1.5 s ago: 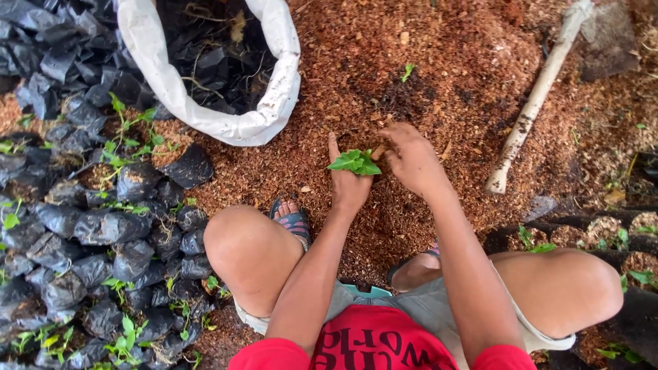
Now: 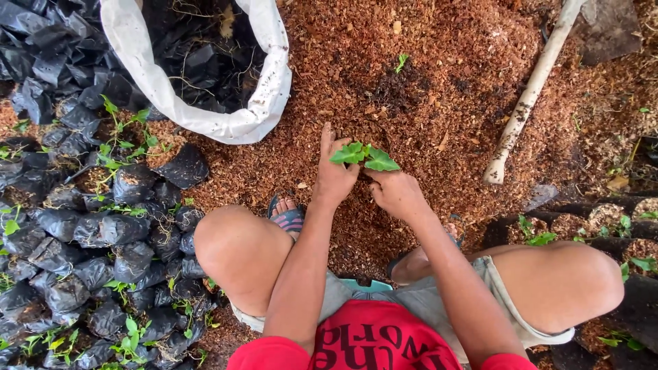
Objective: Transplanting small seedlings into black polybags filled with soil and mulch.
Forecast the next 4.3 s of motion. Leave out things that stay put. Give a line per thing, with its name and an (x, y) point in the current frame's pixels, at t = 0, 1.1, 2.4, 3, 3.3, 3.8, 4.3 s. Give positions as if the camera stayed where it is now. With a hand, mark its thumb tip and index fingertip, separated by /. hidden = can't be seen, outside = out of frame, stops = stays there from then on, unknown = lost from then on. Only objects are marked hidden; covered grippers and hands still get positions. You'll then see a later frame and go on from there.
black polybag with mulch and green seedling: (362, 152) (360, 152) (361, 151) (356, 156) (353, 148) (308, 103) (333, 108)
left hand: (353, 164)/(335, 130) (347, 157)/(358, 133) (351, 163)/(336, 154) (336, 158)/(324, 147) (333, 148)/(322, 152) (279, 123)/(287, 118) (306, 124)/(311, 123)
right hand: (374, 183)/(369, 176) (377, 148)/(371, 139) (364, 184)/(362, 177) (386, 162)/(392, 163) (381, 155)/(377, 157) (330, 125)/(334, 115) (354, 163)/(360, 149)

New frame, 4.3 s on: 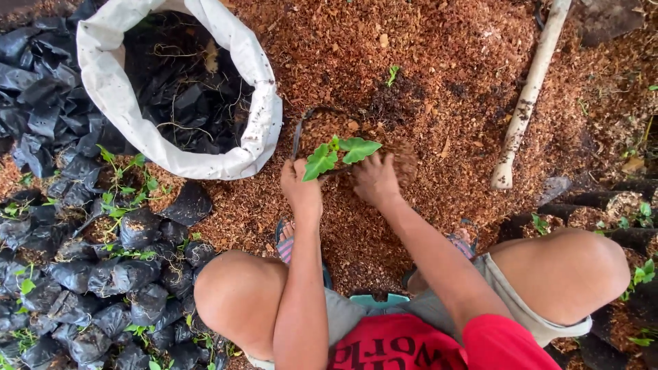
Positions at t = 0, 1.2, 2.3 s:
black polybag with mulch and green seedling: (329, 142) (360, 177) (364, 172)
left hand: (303, 163)/(308, 159) (333, 187)/(330, 200) (346, 189)/(338, 194)
right hand: (357, 186)/(362, 170) (391, 185)/(390, 179) (398, 169)/(398, 167)

